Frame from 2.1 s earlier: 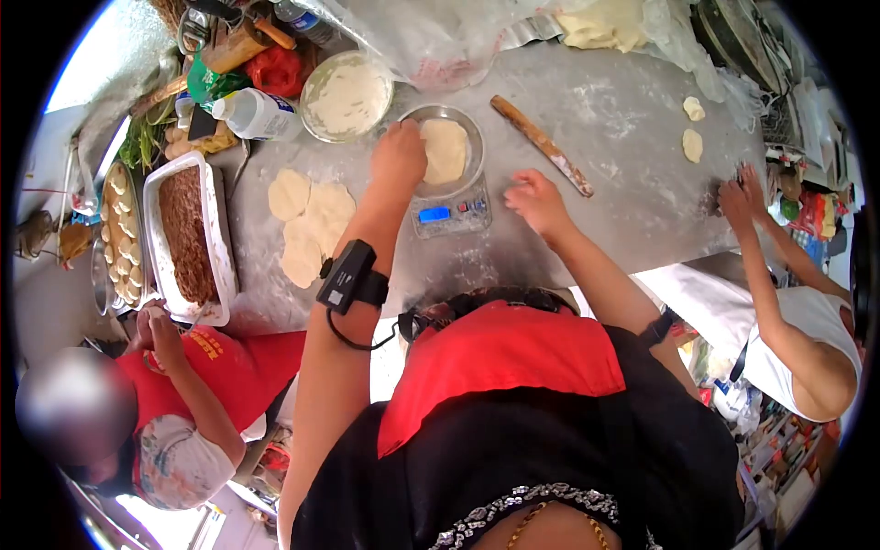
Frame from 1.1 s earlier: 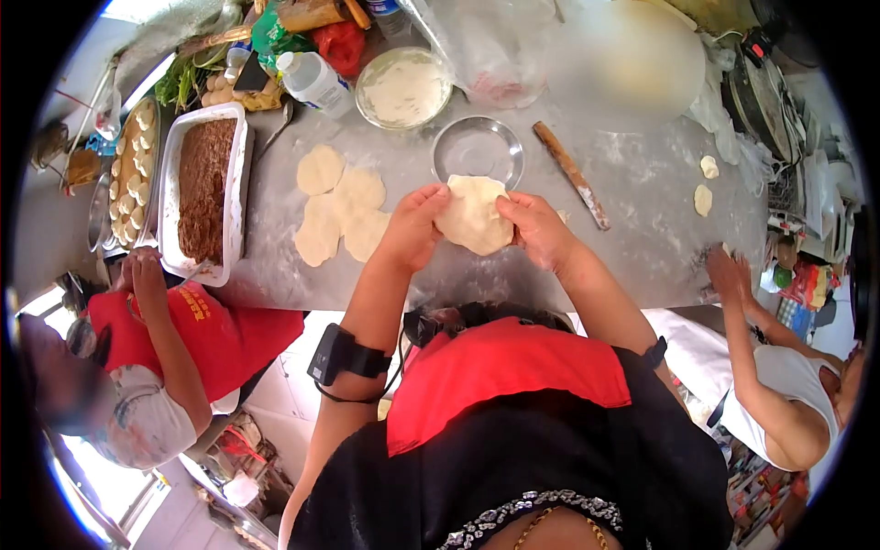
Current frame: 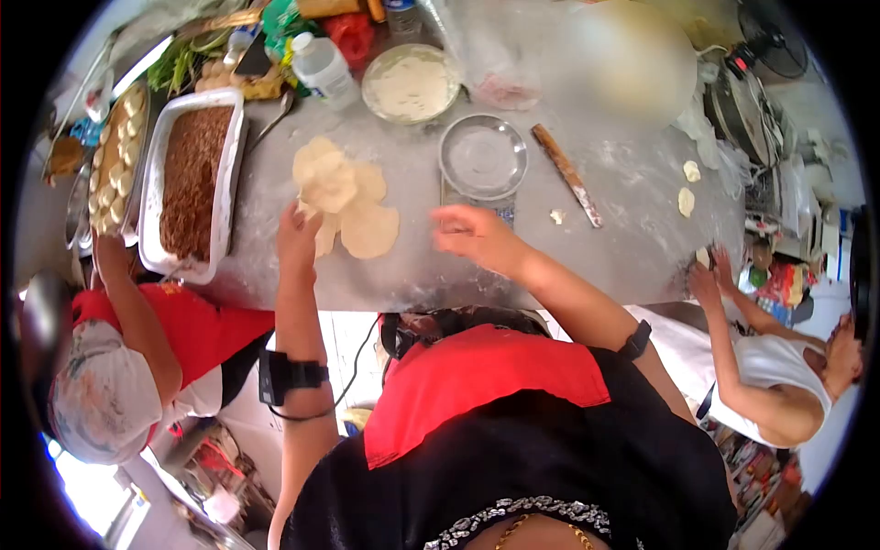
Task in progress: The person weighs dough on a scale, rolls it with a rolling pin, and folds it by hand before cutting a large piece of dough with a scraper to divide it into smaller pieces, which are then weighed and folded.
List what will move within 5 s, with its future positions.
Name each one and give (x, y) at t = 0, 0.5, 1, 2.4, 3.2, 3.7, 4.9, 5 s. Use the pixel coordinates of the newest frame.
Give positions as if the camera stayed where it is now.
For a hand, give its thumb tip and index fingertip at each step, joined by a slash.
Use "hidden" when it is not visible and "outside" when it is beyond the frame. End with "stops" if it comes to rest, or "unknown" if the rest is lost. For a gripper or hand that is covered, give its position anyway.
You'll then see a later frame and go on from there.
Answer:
small dough scrap: (557, 216) (552, 212) (611, 162) stops
white plastic dough scraper: hidden (585, 29) (585, 29) (651, 50) (670, 33) (662, 84) (679, 38) (672, 41)
clear plastic sheet: (729, 152) (729, 152) (729, 152) (667, 35) (649, 62) (652, 48) (634, 45) (633, 45)
left hand: (313, 211)/(305, 204) (419, 199)/(412, 192) (563, 140)/(562, 133) (603, 150)/(602, 115) (601, 152)/(601, 116) (609, 135)/(607, 99) (592, 75)/(576, 53) (591, 73)/(575, 51)
right hand: (445, 241)/(440, 213) (557, 210)/(557, 207) (636, 132)/(639, 124) (686, 50)/(683, 45) (687, 44)/(688, 39) (681, 77)/(676, 78) (695, 45)/(691, 44) (689, 45)/(685, 45)

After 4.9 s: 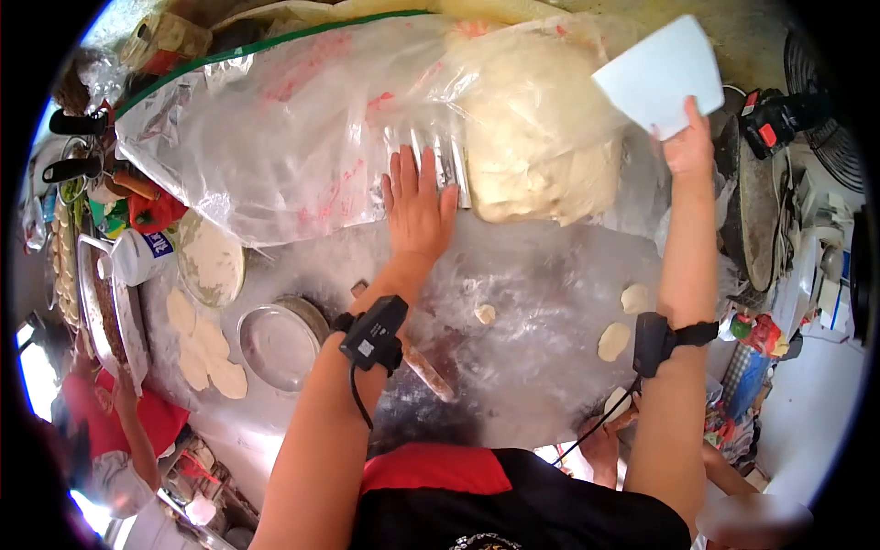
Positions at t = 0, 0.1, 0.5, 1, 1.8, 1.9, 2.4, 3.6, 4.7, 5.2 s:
white plastic dough scraper: (661, 77) (649, 80) (607, 177) (514, 179) (523, 154) (520, 156) (485, 250) (541, 332) (542, 227) (510, 275)
long dough log: hidden hidden hidden hidden (530, 201) (528, 206) (493, 276) (477, 371) (477, 371) (452, 376)
clear plastic sheet: (577, 89) (578, 88) (641, 198) stops
left hand: (452, 189)/(425, 151) (451, 187)/(424, 149) (454, 191)/(427, 154) (457, 192)/(440, 153) (526, 111)/(530, 121) (518, 114)/(523, 129) (523, 132)/(522, 148) (464, 222)/(468, 200) (468, 297)/(460, 256) (428, 397)/(427, 360)
right hand: (688, 98)/(682, 90) (677, 96)/(670, 90) (656, 210)/(651, 193) (547, 184)/(550, 181) (543, 163)/(529, 147) (538, 167)/(521, 149) (522, 263)/(514, 250) (576, 348)/(577, 337) (583, 246)/(577, 243) (479, 391)/(472, 363)

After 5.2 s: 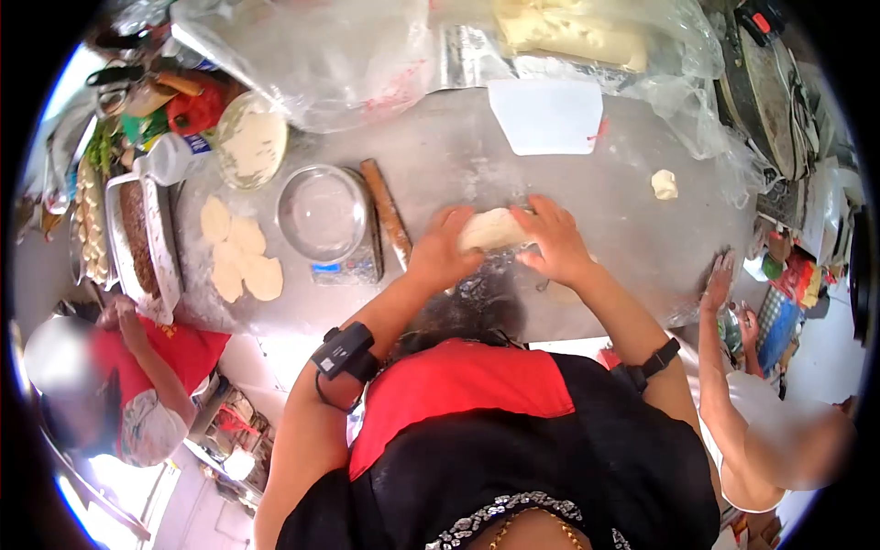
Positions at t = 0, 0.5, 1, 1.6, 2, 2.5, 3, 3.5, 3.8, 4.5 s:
wooden rolling pin: (390, 220) (390, 220) (460, 160) (499, 136) stops
digital kitchen scale: (344, 267) (344, 267) (402, 211) (408, 175) (408, 175) (408, 175) (408, 175) (391, 227) (380, 224) (385, 219)
round steel dish: (323, 213) (323, 213) (353, 167) (380, 97) (380, 97) (380, 97) (380, 97) (383, 152) stops
long dough log: (498, 230) (472, 279) (466, 273) (465, 273) (413, 283) (406, 259) (408, 291) stops
foil sheet with plastic cover: (323, 52) (323, 52) (323, 52) (323, 52) (323, 52) (323, 52) (323, 52) (323, 52) (323, 52) (334, 22)
left hand: (474, 252)/(471, 211) (367, 292)/(349, 268) (362, 196)/(347, 191) (399, 258)/(384, 212) (360, 287)/(358, 252) (386, 267)/(367, 234) (354, 190)/(337, 165) (362, 180)/(352, 158) (347, 152)/(330, 136) (359, 56)/(350, 47)
right hand: (526, 247)/(517, 211) (486, 275)/(478, 240) (446, 183)/(464, 151) (477, 279)/(478, 242) (427, 270)/(433, 237) (424, 272)/(428, 237) (417, 168)/(446, 135) (396, 193)/(409, 169) (407, 194)/(423, 164) (415, 196)/(432, 164)

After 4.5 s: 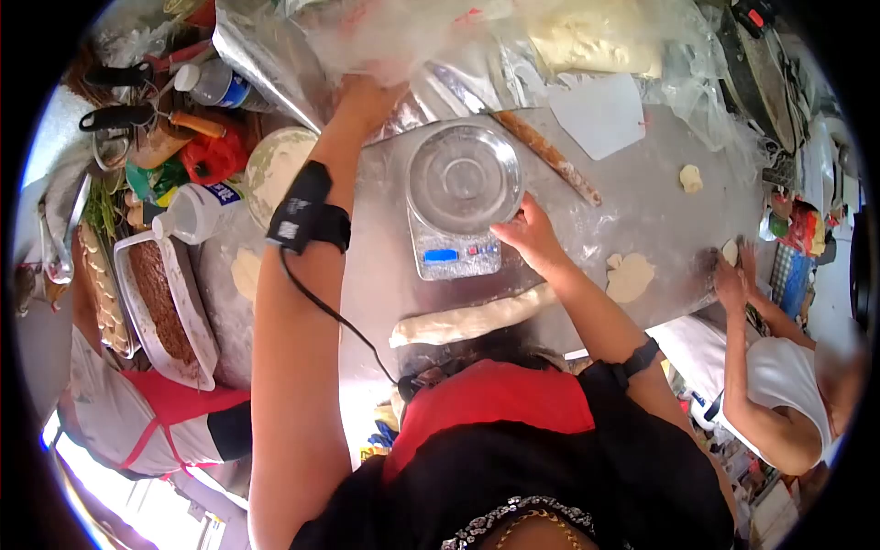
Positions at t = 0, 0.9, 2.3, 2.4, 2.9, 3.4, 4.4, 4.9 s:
wooden rolling pin: (547, 155) (572, 128) (581, 126) stops
long dough log: (481, 319) (481, 319) (489, 326) (493, 308) (483, 341) (481, 326) (501, 350) (509, 349)
foil sheet with plastic cover: (364, 48) (373, 84) stops
small dough piece: hidden hidden hidden hidden hidden (395, 309) (349, 252) (349, 252)
small dough piece: hidden hidden hidden hidden hidden hidden (442, 340) (406, 315)
left hand: (402, 84)/(385, 75) (399, 209)/(403, 201) (460, 337)/(459, 306) (448, 319)/(445, 290) (413, 344)/(410, 318) (375, 328)/(373, 309) (451, 341)/(440, 323) (378, 284)/(357, 268)
right hand: (494, 227)/(500, 192) (598, 167)/(605, 149) (509, 328)/(507, 302) (512, 306)/(512, 282) (544, 331)/(540, 308) (418, 332)/(415, 314) (445, 353)/(445, 334) (464, 342)/(462, 324)

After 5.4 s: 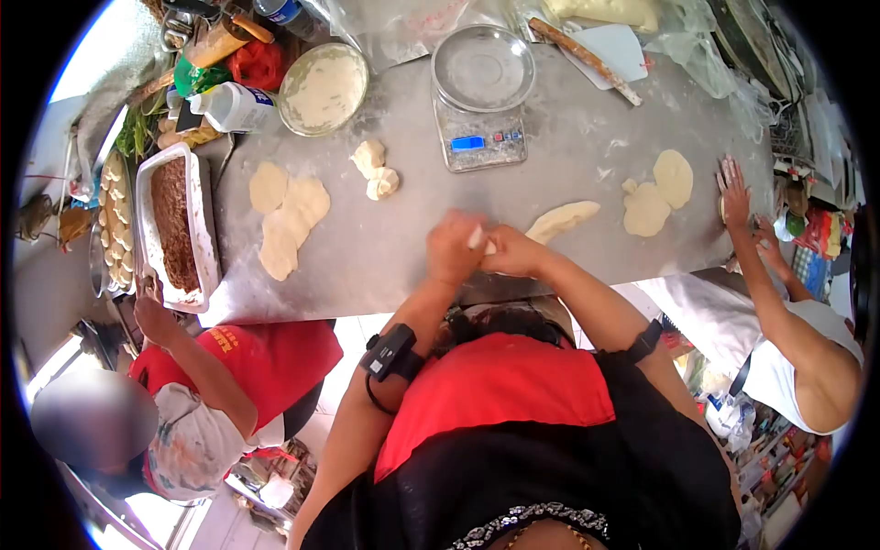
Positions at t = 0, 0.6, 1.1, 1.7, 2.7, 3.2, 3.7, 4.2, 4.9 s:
small dough scrap: (630, 186) (630, 186) (630, 186) (630, 186) (630, 186) (630, 186) (630, 186) (630, 186) (588, 161)
small dough piece: (476, 236) (403, 210) (403, 210) (403, 210) (403, 210) (403, 210) (403, 210) (409, 215) (443, 206)
small dough ball: hidden (477, 244) (430, 196) hidden (513, 70) (484, 73) stops
left hand: (483, 226)/(476, 210) (487, 234)/(469, 203) (443, 192)/(433, 189) (411, 147)/(385, 105) (413, 229)/(410, 201) (405, 225)/(402, 201) (414, 228)/(408, 201) (429, 245)/(427, 226) (445, 215)/(441, 201)
right hand: (479, 268)/(469, 247) (501, 257)/(502, 239) (514, 261)/(504, 223) (428, 163)/(414, 152) (477, 72)/(481, 49) (382, 411)/(335, 412) (388, 421)/(368, 423) (404, 501)/(391, 506) (593, 167)/(595, 160)

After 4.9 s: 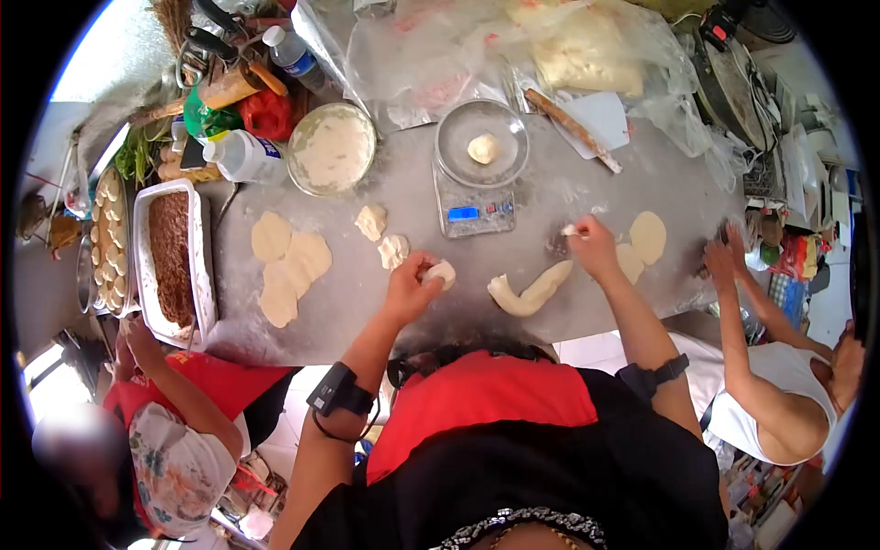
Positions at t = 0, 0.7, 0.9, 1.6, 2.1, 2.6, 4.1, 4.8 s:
small dough scrap: (569, 230) (523, 267) (534, 268) (530, 273) hidden hidden (488, 347) (530, 270)
small dough ball: (483, 148) (483, 148) (483, 148) (483, 148) (483, 148) (454, 180) (444, 263) (470, 139)
left hand: (441, 281)/(437, 268) (475, 155)/(478, 142) (448, 159)/(443, 141) (404, 252)/(396, 236) (451, 151)/(449, 138) (451, 182)/(442, 161) (440, 263)/(438, 248) (458, 166)/(446, 158)
right hand: (573, 236)/(576, 229) (525, 274)/(517, 267) (532, 272)/(524, 266) (530, 270)/(528, 265) (506, 169)/(513, 157) (463, 196)/(462, 183) (506, 330)/(493, 311) (536, 266)/(526, 253)

